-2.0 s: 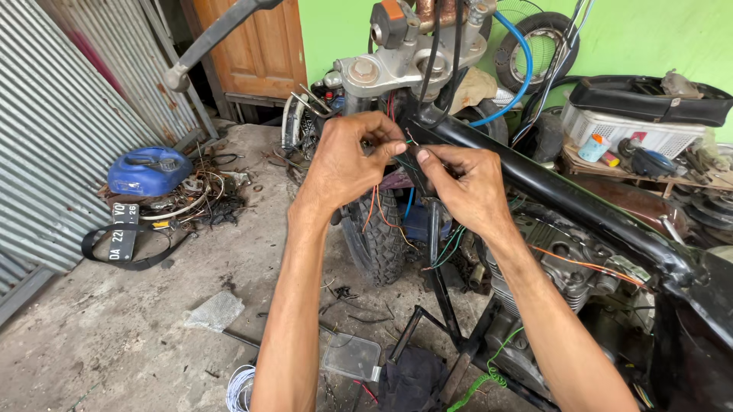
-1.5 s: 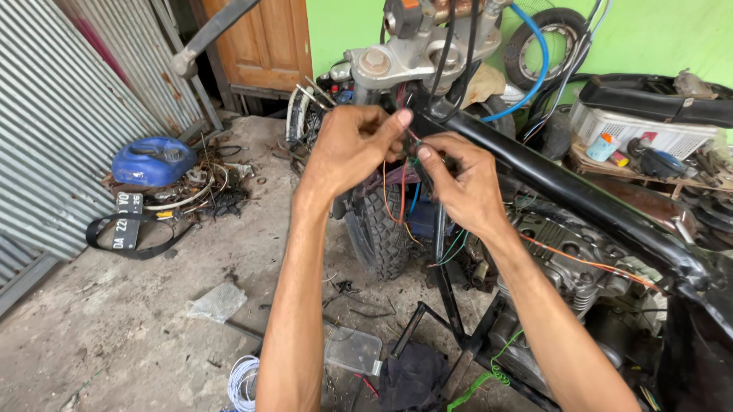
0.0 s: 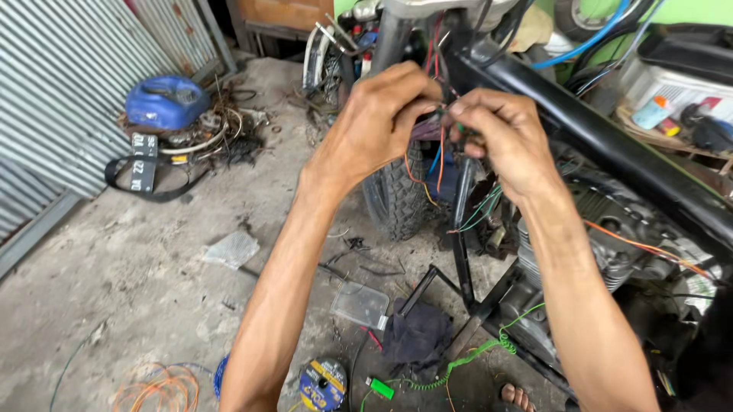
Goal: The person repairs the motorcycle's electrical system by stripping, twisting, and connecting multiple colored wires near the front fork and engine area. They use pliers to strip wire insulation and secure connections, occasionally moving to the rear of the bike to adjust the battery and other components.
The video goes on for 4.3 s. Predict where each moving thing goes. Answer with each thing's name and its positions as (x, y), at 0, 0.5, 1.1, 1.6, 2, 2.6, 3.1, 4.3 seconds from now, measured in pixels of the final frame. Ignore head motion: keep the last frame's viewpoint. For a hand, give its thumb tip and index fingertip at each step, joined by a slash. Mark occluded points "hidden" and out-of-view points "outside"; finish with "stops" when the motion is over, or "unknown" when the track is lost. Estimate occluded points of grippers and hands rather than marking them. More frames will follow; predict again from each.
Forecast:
bunch of thin colored wires: (444, 128) (436, 121) (437, 124) (430, 112) (409, 98) (395, 104) (384, 145) (450, 108)
left hand: (430, 100)/(433, 105) (435, 86)/(431, 116) (447, 154)/(444, 91) (416, 134)/(425, 98) (390, 102)/(399, 97) (399, 105)/(402, 100) (281, 103)/(287, 130) (299, 229)/(303, 219)
right hand: (454, 114)/(448, 122) (444, 110)/(438, 103) (449, 112)/(440, 109) (474, 87)/(462, 84) (461, 99)/(445, 98) (405, 131)/(410, 70) (389, 144)/(382, 145) (485, 89)/(471, 86)

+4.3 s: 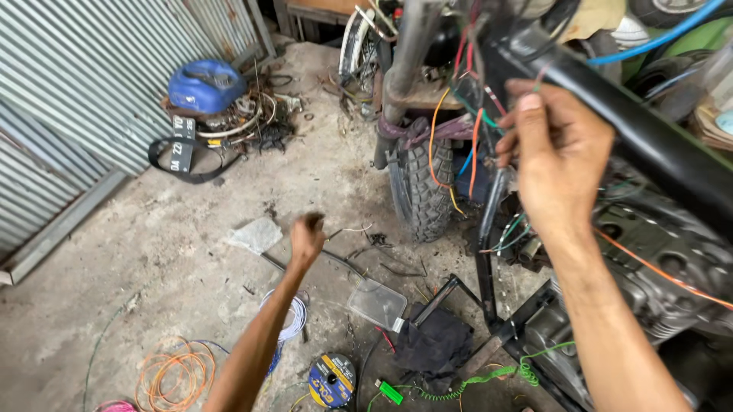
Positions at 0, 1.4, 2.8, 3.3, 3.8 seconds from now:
bunch of thin colored wires: (481, 114) (455, 75) (456, 88) (469, 78) (471, 79)
left hand: (319, 225)/(324, 215) (451, 65)/(465, 57) (435, 64)/(440, 40) (469, 51)/(483, 26) (484, 37)/(495, 13)
right hand: (525, 94)/(509, 90) (473, 60)/(466, 49) (493, 61)/(486, 60) (496, 58)/(495, 54) (489, 51)/(487, 42)

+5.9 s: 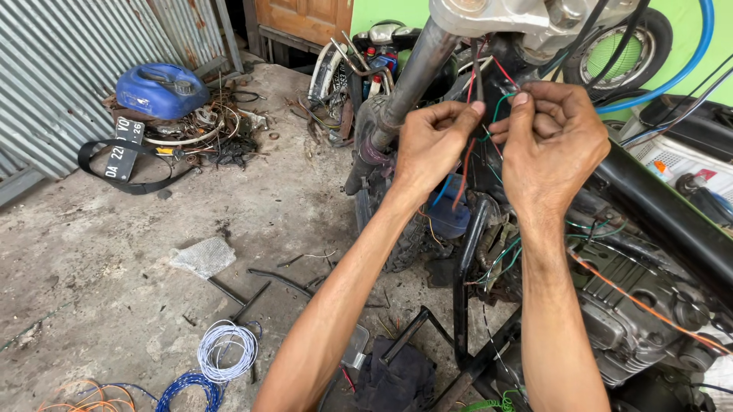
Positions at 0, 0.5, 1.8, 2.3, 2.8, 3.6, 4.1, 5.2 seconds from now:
bunch of thin colored wires: (493, 119) (485, 129) (473, 112) (464, 117) (460, 124) (460, 124) (467, 125) (466, 127)
left hand: (480, 105)/(483, 124) (477, 125)/(451, 156) (468, 98)/(466, 82) (428, 101)/(474, 76) (452, 89)/(460, 78) (446, 91)/(456, 104) (448, 106)/(448, 83) (462, 99)/(456, 93)
right hand: (526, 91)/(525, 97) (517, 95)/(519, 99) (486, 95)/(488, 90) (476, 96)/(508, 40) (480, 93)/(507, 39) (485, 92)/(473, 91) (492, 86)/(478, 87) (487, 91)/(476, 91)

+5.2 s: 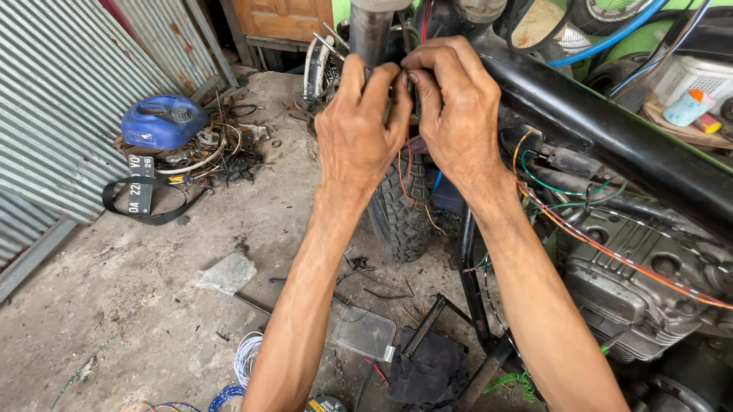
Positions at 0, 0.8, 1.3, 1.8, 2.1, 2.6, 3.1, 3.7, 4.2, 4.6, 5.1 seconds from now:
left hand: (401, 76)/(394, 69) (398, 76)/(404, 78) (397, 77)/(406, 78) (397, 79)/(390, 72) (380, 82)/(383, 88) (389, 75)/(394, 91) (389, 77)/(401, 89) (398, 75)/(394, 71) (367, 60)/(371, 89) (366, 79)/(382, 74) (379, 71)/(383, 72)
right hand: (423, 61)/(410, 64) (423, 61)/(412, 64) (422, 65)/(411, 66) (421, 63)/(409, 66) (418, 64)/(408, 67) (419, 65)/(407, 67) (420, 67)/(408, 68) (423, 72)/(419, 56) (445, 64)/(432, 55) (412, 70)/(404, 61) (417, 57)/(400, 48)

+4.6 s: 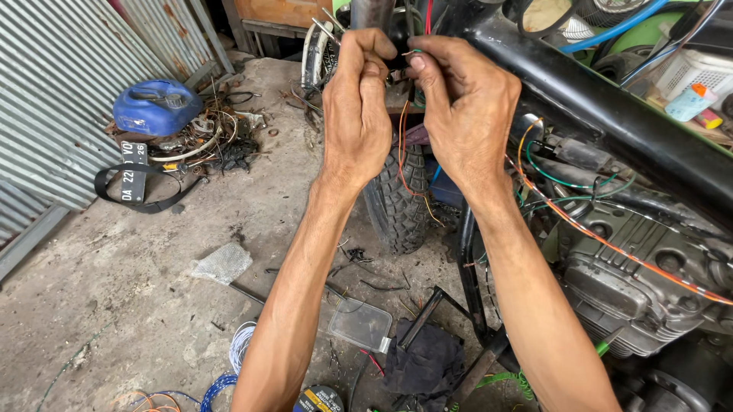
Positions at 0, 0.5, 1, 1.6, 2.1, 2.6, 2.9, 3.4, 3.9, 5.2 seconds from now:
bunch of thin colored wires: (408, 87) (411, 83) (413, 77) (417, 78) (410, 78) (412, 83) (416, 77) (414, 75) (429, 74) (415, 79)
left hand: (371, 63)/(388, 58) (384, 55)/(389, 56) (377, 34)/(370, 11) (390, 44)/(386, 19) (399, 43)/(396, 23) (404, 52)/(412, 39) (405, 33)/(406, 34) (414, 35)/(397, 35) (416, 43)/(405, 37) (407, 36)/(395, 54)
right hand: (419, 54)/(411, 44) (425, 40)/(408, 30) (428, 43)/(415, 38) (426, 41)/(415, 38) (418, 50)/(442, 15) (422, 56)/(459, 12) (424, 44)/(419, 36) (422, 44)/(457, 27) (425, 50)/(442, 27) (427, 48)/(424, 45)

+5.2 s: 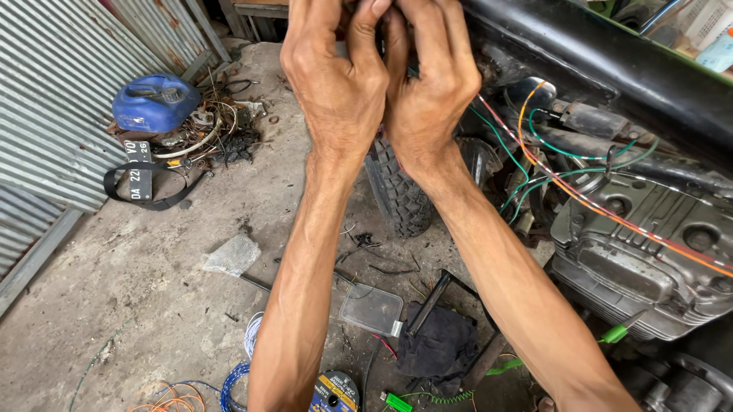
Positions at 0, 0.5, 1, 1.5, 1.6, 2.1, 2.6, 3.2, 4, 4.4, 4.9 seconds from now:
bunch of thin colored wires: (386, 46) (392, 55) (394, 35) (386, 43) (383, 37) (392, 32) (391, 37) (392, 38) (379, 51) (386, 49) (367, 68)
black wire with white stripes: hidden hidden (464, 281) (464, 281) (464, 281) (464, 281) (464, 281) (464, 281) (462, 265) (360, 265) (389, 93)
left hand: outside/(360, 17) outside outside/(369, 31) (365, 25)/(381, 32) (366, 37)/(380, 55) (389, 7)/outside outside outside outside outside (354, 59)/(372, 36)
right hand: (397, 6)/(394, 3) outside outside (421, 9)/(442, 1) outside outside outside outside (494, 295)/(505, 311) (389, 288)/(349, 274) (306, 47)/(313, 47)

